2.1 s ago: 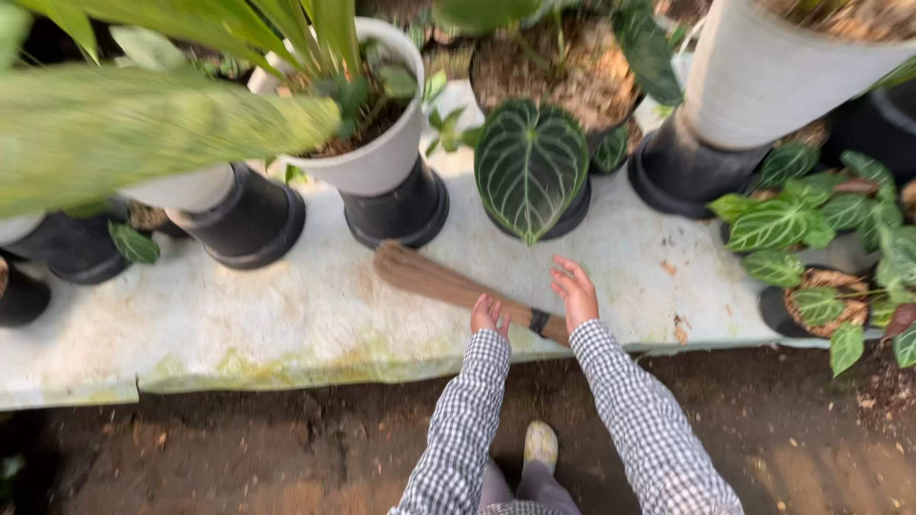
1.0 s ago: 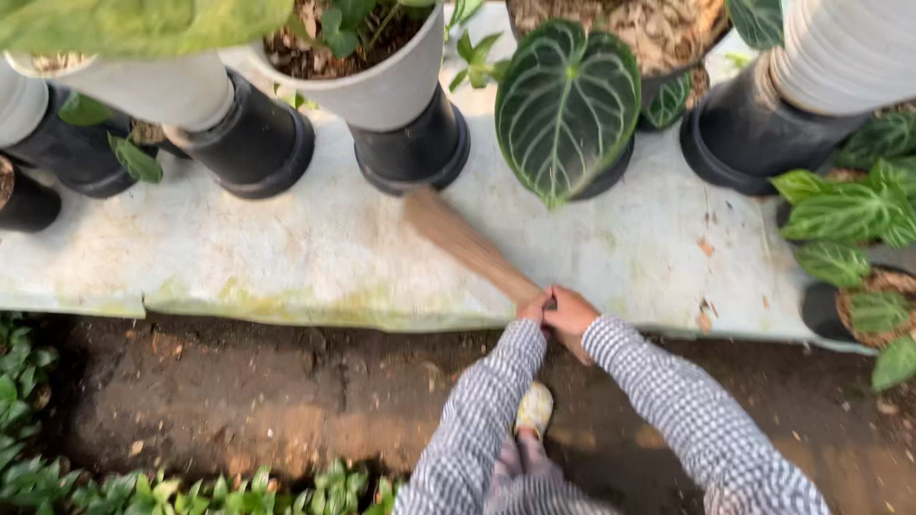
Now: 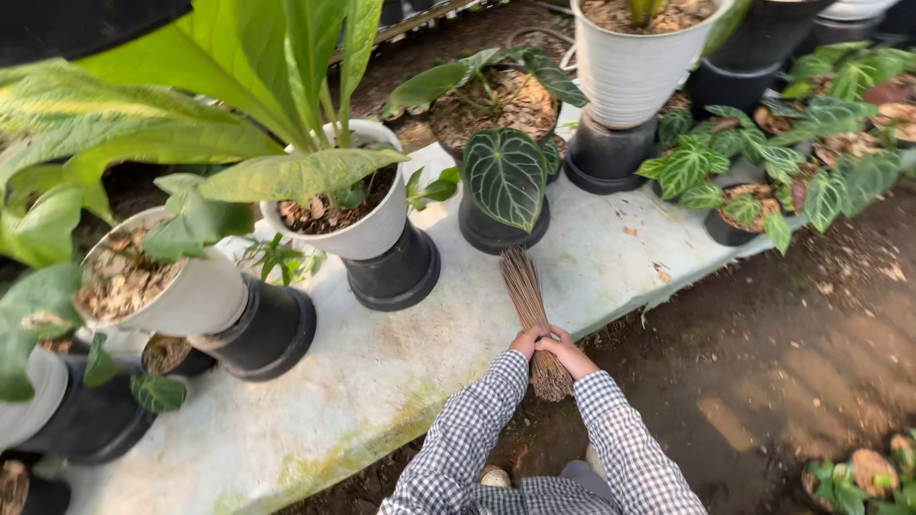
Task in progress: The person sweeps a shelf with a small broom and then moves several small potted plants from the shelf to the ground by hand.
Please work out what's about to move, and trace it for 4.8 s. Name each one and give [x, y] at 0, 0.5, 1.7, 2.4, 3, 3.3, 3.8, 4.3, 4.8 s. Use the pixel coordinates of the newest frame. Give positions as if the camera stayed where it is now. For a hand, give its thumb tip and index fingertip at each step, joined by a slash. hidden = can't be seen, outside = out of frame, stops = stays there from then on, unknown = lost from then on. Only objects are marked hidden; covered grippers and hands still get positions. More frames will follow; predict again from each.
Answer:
small brown stick broom: [534, 320] [574, 321] [606, 322] [625, 323] [604, 290] [605, 291] [598, 266] [604, 249] [605, 230]
left hand: [541, 329]/[545, 335] [583, 335]/[578, 341] [603, 332]/[606, 335] [619, 339]/[621, 332] [599, 307]/[601, 303] [598, 308]/[600, 302] [594, 277]/[594, 274] [595, 264]/[593, 260] [594, 248]/[598, 248]
right hand: [536, 340]/[551, 325] [569, 341]/[583, 327] [597, 339]/[617, 329] [611, 347]/[632, 336] [594, 314]/[612, 310] [589, 312]/[612, 308] [584, 282]/[606, 279] [588, 271]/[609, 265] [588, 254]/[608, 254]

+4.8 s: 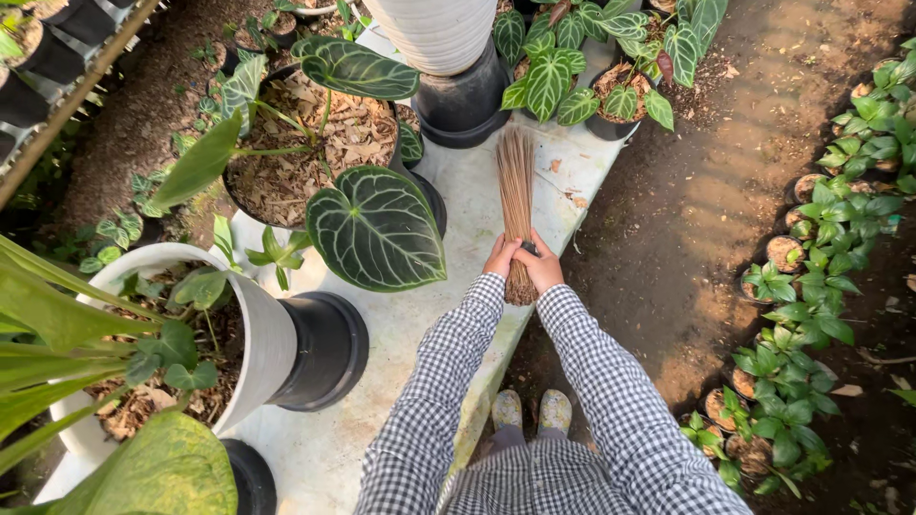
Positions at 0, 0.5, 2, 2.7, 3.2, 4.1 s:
small brown stick broom: [518, 216] [520, 217] [544, 229] [568, 249] [588, 238] [579, 235]
left hand: [518, 242]/[518, 234] [526, 243]/[513, 235] [540, 261]/[529, 247] [558, 262]/[563, 256] [573, 253]/[569, 249] [558, 252]/[564, 258]
right hand: [517, 255]/[533, 236] [527, 252]/[537, 231] [540, 276]/[559, 251] [558, 275]/[581, 259] [573, 272]/[599, 254] [572, 265]/[592, 249]

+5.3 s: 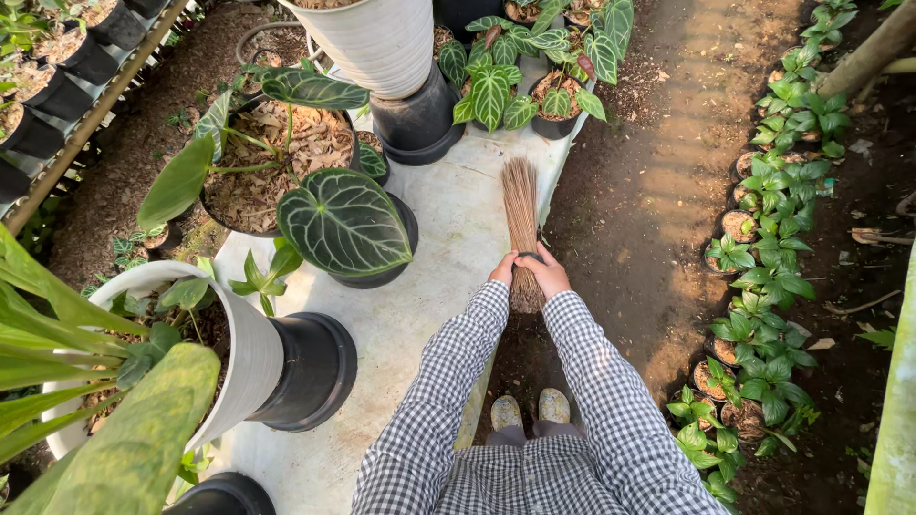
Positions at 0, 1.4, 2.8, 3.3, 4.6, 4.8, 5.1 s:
small brown stick broom: [522, 235] [549, 252] [513, 207] [521, 204] [531, 208] [551, 208] [546, 210]
left hand: [514, 249]/[527, 258] [538, 270]/[545, 275] [506, 230]/[519, 238] [520, 223]/[525, 223] [523, 226]/[525, 225] [537, 225]/[538, 227] [537, 232]/[537, 232]
right hand: [520, 261]/[537, 246] [537, 283]/[561, 263] [508, 241]/[527, 223] [519, 235]/[535, 218] [526, 235]/[545, 219] [540, 231]/[561, 220] [544, 237]/[561, 220]

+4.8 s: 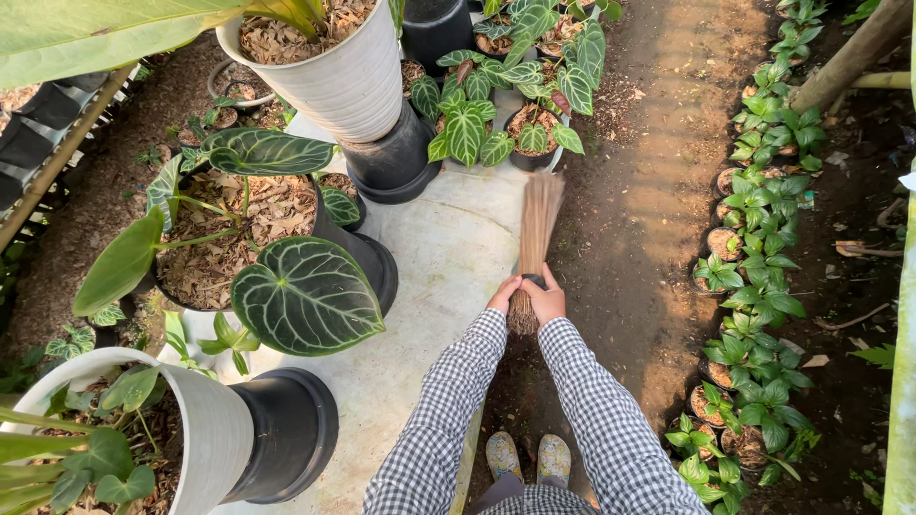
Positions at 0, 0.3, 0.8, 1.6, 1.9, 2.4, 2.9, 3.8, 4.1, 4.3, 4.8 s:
small brown stick broom: [531, 253] [526, 256] [532, 257] [517, 298] [498, 314] [511, 338] [510, 357] [515, 387] [482, 359] [451, 370] [456, 361]
left hand: [517, 272]/[519, 271] [518, 279]/[518, 276] [511, 284]/[516, 285] [506, 321]/[518, 323] [497, 335]/[509, 335] [506, 360]/[519, 360] [513, 379]/[525, 379] [517, 394]/[531, 388] [483, 385]/[495, 377] [459, 384]/[469, 374] [446, 382]/[451, 370]
right hand: [521, 282]/[542, 265] [525, 287]/[543, 265] [521, 292]/[542, 271] [508, 342]/[530, 314] [497, 354]/[516, 325] [503, 382]/[527, 351] [510, 411]/[529, 373] [513, 430]/[533, 392] [481, 415]/[501, 376] [455, 411]/[472, 378] [444, 409]/[467, 372]

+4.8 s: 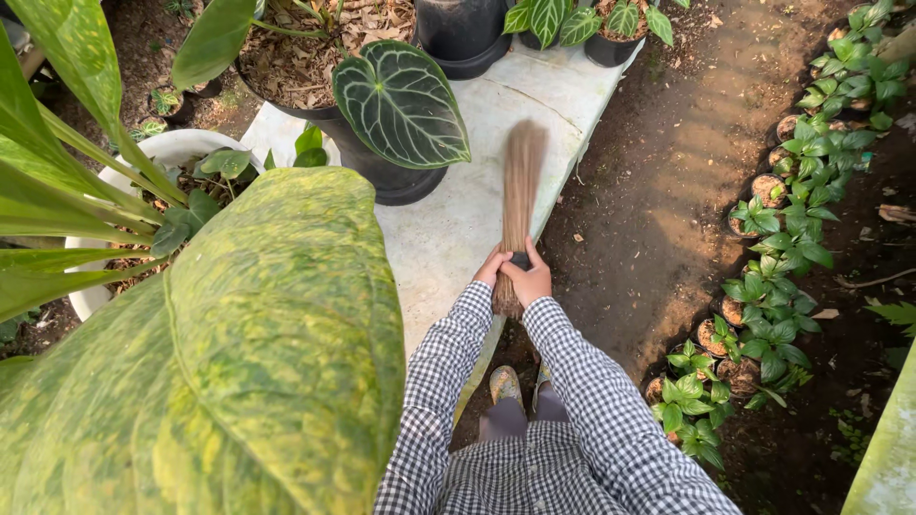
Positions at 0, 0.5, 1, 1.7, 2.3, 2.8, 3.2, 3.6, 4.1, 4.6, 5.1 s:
small brown stick broom: [515, 222] [496, 207] [490, 229] [497, 226] [526, 206] [533, 193] [549, 197] [558, 199] [567, 188] [572, 199] [561, 196]
left hand: [501, 242]/[503, 237] [495, 240]/[491, 233] [497, 250]/[486, 243] [503, 254]/[490, 242] [518, 224]/[509, 221] [536, 213]/[526, 208] [553, 216]/[544, 208] [559, 213]/[549, 207] [564, 189]/[564, 191] [559, 208]/[570, 222] [547, 222]/[553, 226]
right hand: [503, 258]/[527, 231] [494, 253]/[511, 226] [497, 264]/[509, 239] [504, 266]/[516, 239] [520, 239]/[539, 216] [535, 229]/[549, 209] [552, 229]/[564, 211] [558, 227]/[572, 208] [563, 203]/[577, 193] [555, 229]/[578, 215] [545, 237]/[571, 214]

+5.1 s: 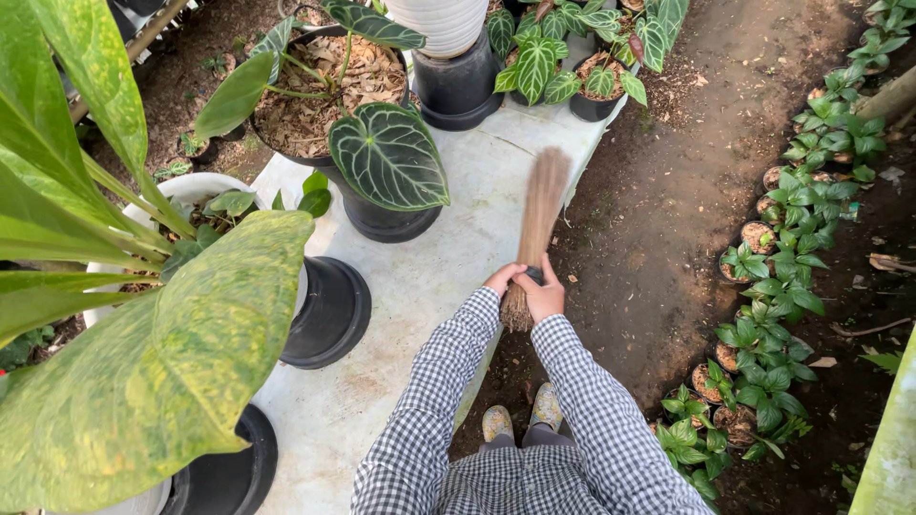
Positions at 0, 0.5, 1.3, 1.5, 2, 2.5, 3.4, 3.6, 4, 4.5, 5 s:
small brown stick broom: [534, 240] [487, 253] [537, 268] [523, 247] [519, 257] [476, 301] [491, 281] [493, 311] [486, 332] [471, 353] [471, 365]
left hand: [522, 263]/[530, 268] [489, 276]/[497, 269] [532, 283]/[541, 284] [522, 266]/[531, 266] [530, 269]/[533, 266] [487, 308]/[491, 301] [502, 278]/[508, 278] [500, 294]/[502, 292] [500, 315]/[495, 311] [489, 342]/[489, 333] [488, 363]/[493, 352]
right hand: [517, 277]/[542, 257] [483, 293]/[502, 267] [524, 299]/[549, 278] [518, 283]/[537, 258] [536, 285]/[534, 257] [508, 324]/[493, 294] [527, 281]/[498, 269] [538, 295]/[502, 292] [529, 316]/[492, 309] [522, 340]/[483, 331] [520, 359]/[481, 350]

